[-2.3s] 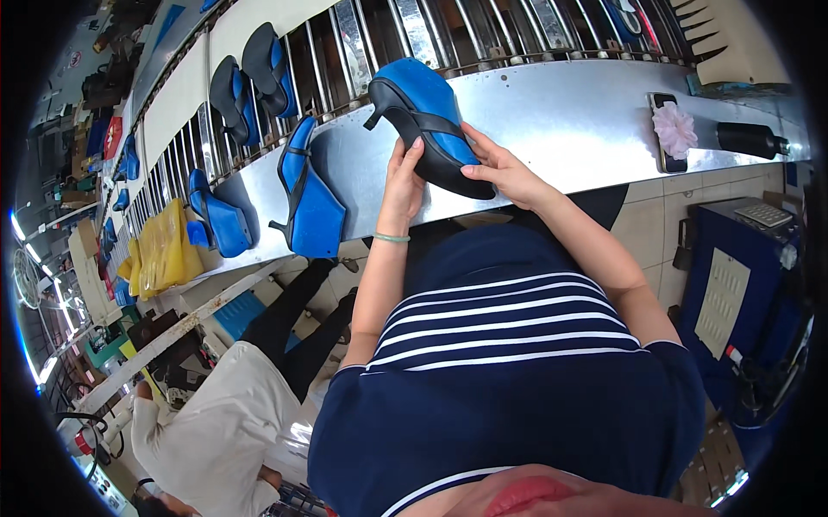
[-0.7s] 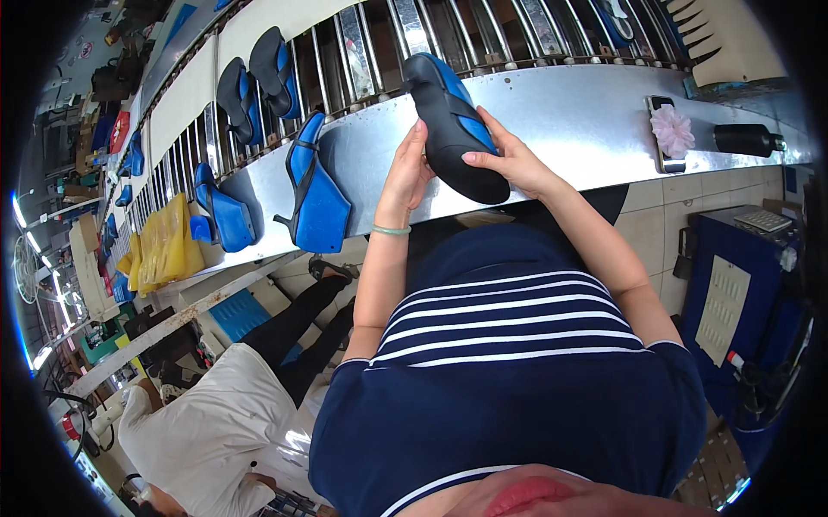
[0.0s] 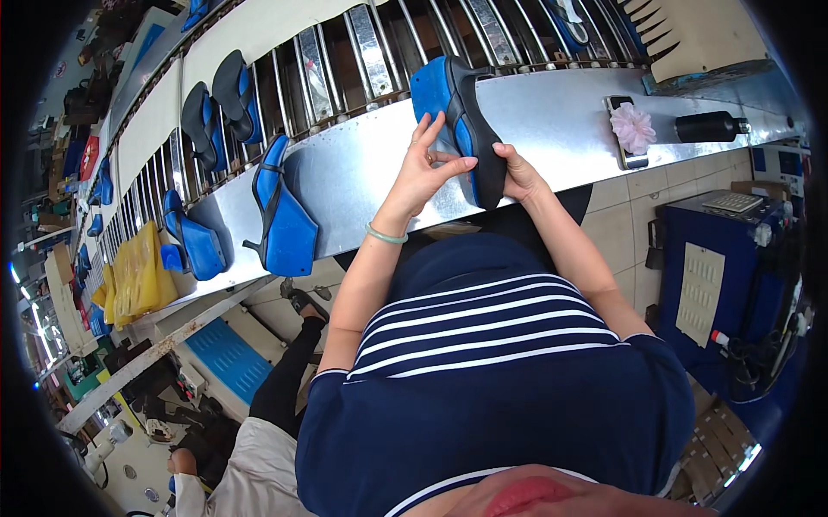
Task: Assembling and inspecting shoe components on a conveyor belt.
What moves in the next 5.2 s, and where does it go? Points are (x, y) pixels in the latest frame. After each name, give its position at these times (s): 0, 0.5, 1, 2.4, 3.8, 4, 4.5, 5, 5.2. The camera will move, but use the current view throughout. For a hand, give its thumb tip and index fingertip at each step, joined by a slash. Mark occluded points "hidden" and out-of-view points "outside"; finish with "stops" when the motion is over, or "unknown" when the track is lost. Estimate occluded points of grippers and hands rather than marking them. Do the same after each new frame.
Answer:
black heeled sandal on blue last: (463, 125) (459, 127) (459, 131) (452, 133) (437, 132) (439, 128) (442, 130) (403, 106) (352, 108)
left hand: (470, 162)/(443, 117) (479, 178)/(442, 121) (479, 177)/(447, 118) (485, 160)/(438, 129) (462, 114)/(412, 106) (465, 98)/(425, 89) (464, 77)/(471, 102) (339, 56)/(393, 73) (276, 84)/(326, 81)
right hand: (493, 144)/(468, 145) (492, 146)/(462, 147) (501, 141)/(464, 156) (493, 142)/(461, 162) (479, 123)/(445, 148) (483, 117)/(451, 131) (485, 107)/(445, 132) (442, 76)/(398, 130) (402, 74)/(372, 135)

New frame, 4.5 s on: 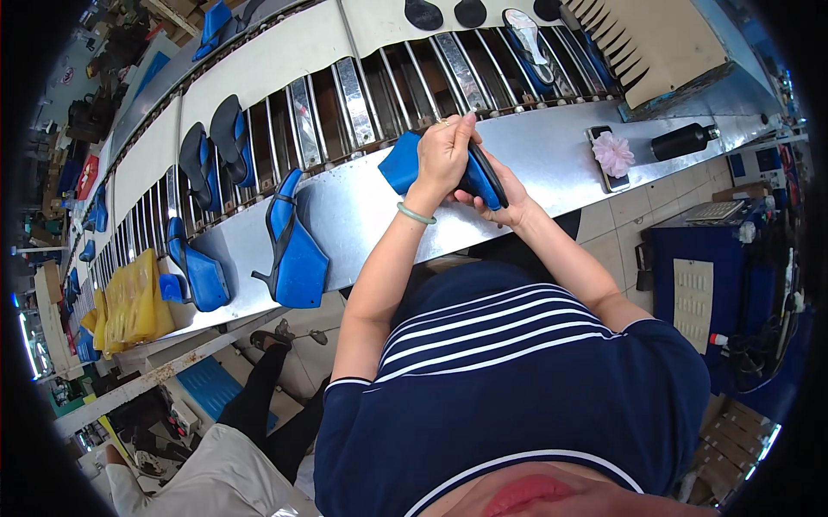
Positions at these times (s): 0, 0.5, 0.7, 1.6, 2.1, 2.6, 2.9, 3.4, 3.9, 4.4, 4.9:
black heeled sandal on blue last: (448, 165) (416, 142) (368, 144) (402, 185) (432, 190) (429, 182) (428, 179) (425, 171) (413, 162) (410, 163) (397, 180)
left hand: (469, 116)/(473, 139) (361, 94)/(407, 112) (299, 117)/(345, 117) (358, 135)/(374, 142) (410, 151)/(373, 123) (423, 152)/(389, 118) (412, 155)/(387, 119) (406, 169)/(399, 124) (356, 100)/(363, 89) (354, 95)/(361, 90) (353, 160)/(358, 137)
right hand: (484, 144)/(450, 167) (450, 115)/(410, 165) (418, 112)/(386, 169) (393, 197)/(376, 126) (415, 189)/(411, 131) (425, 203)/(425, 127) (425, 207)/(427, 126) (422, 210)/(438, 123) (406, 160)/(415, 108) (406, 133)/(407, 114) (393, 176)/(407, 133)

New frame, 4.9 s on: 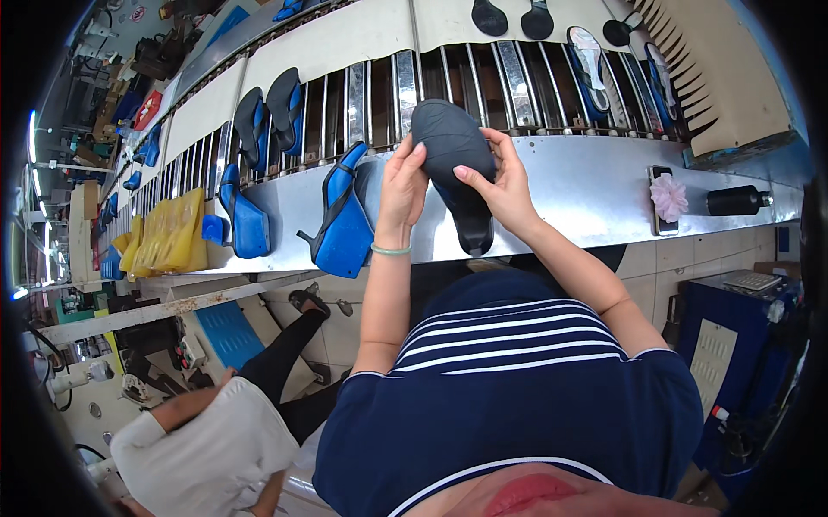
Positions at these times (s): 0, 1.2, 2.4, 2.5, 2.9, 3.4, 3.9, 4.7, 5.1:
black heeled sandal on blue last: (459, 173) (490, 210) (489, 163) (488, 160) (484, 162) (480, 166) (478, 163) (490, 175) (496, 169)
left hand: (421, 145)/(430, 125) (467, 199)/(466, 168) (476, 132)/(470, 109) (467, 126)/(468, 104) (474, 134)/(457, 108) (463, 117)/(446, 110) (461, 110)/(451, 101) (471, 159)/(461, 124) (473, 135)/(455, 118)
right hand: (457, 169)/(478, 131) (516, 183)/(499, 174) (516, 119)/(495, 115) (514, 116)/(493, 111) (494, 112)/(484, 113) (478, 114)/(478, 116) (483, 133)/(478, 107) (513, 133)/(494, 123) (514, 121)/(497, 120)

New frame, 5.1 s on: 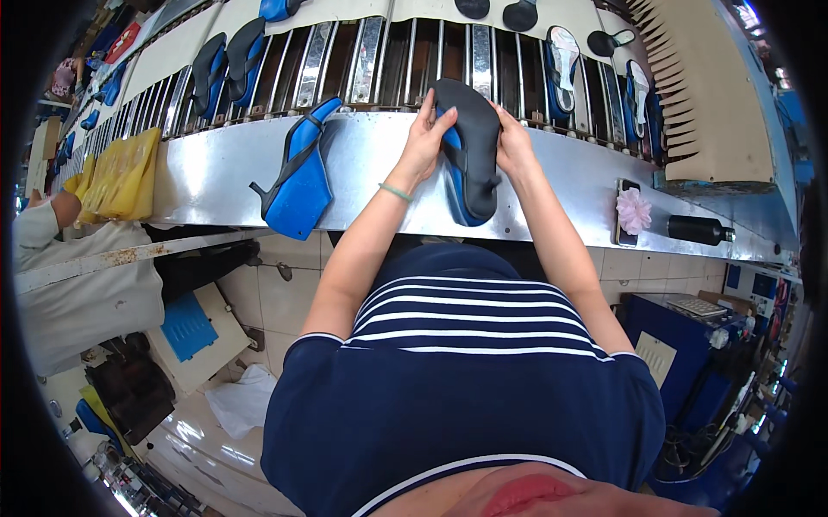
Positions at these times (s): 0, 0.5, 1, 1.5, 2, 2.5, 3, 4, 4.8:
black heeled sandal on blue last: (468, 150) (475, 150) (442, 139) (423, 137) (441, 136) (443, 141) (445, 173) (453, 176) (444, 178)
left hand: (455, 111)/(437, 91) (456, 99)/(445, 86) (419, 92)/(414, 80) (396, 96)/(403, 84) (415, 89)/(408, 77) (420, 113)/(362, 105) (404, 208)/(405, 180) (434, 152)/(434, 134) (414, 131)/(426, 109)
right hand: (496, 106)/(479, 102) (498, 107)/(479, 108) (470, 116)/(459, 103) (446, 119)/(447, 100) (471, 149)/(462, 138) (511, 153)/(493, 141) (519, 95)/(480, 109) (478, 119)/(455, 101) (457, 137)/(444, 110)

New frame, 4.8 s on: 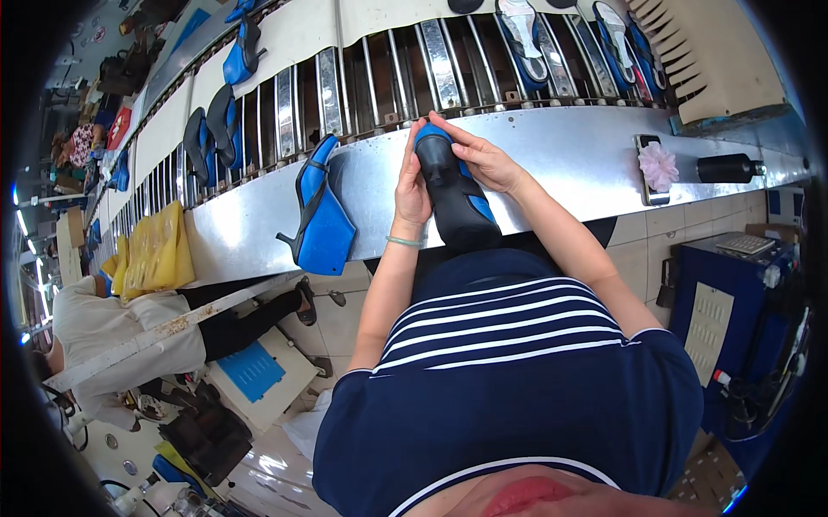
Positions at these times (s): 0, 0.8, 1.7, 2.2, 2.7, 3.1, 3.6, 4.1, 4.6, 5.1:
black heeled sandal on blue last: (453, 187) (452, 173) (456, 175) (466, 170) (490, 155) (488, 156) (482, 158) (483, 161) (475, 178) (474, 183)
left hand: (410, 151)/(416, 123) (403, 127)/(409, 104) (430, 124)/(417, 104) (441, 112)/(431, 94) (483, 144)/(453, 88) (480, 131)/(454, 88) (470, 116)/(461, 87) (471, 121)/(458, 91) (439, 111)/(439, 118) (418, 125)/(430, 134)
right hand: (452, 145)/(433, 119) (444, 123)/(430, 101) (441, 129)/(436, 102) (453, 132)/(450, 100) (490, 125)/(480, 115) (490, 125)/(478, 118) (483, 128)/(474, 123) (480, 132)/(471, 125) (445, 165)/(449, 144) (435, 181)/(439, 166)

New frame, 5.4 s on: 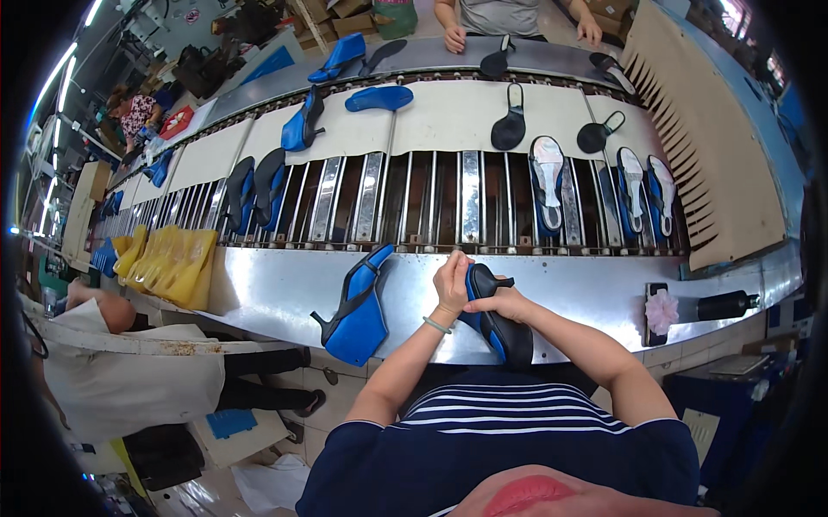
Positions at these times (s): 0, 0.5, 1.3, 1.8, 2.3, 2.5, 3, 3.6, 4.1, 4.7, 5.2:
black heeled sandal on blue last: (494, 314) (471, 303) (487, 321) (485, 324) (483, 320) (482, 318) (484, 320) (487, 316) (482, 318) (503, 331) (504, 336)
left hand: (462, 257)/(469, 263) (451, 263)/(451, 267) (476, 317)/(464, 284) (478, 319)/(465, 294) (472, 319)/(443, 281) (461, 324)/(441, 283) (455, 316)/(439, 290) (460, 312)/(444, 285) (454, 314)/(440, 288) (488, 352)/(462, 321) (495, 354)/(482, 321)
right hand: (467, 309)/(468, 296) (475, 323)/(491, 288) (491, 341)/(479, 299) (492, 347)/(478, 303) (495, 345)/(495, 311) (705, 399)/(694, 377) unknown

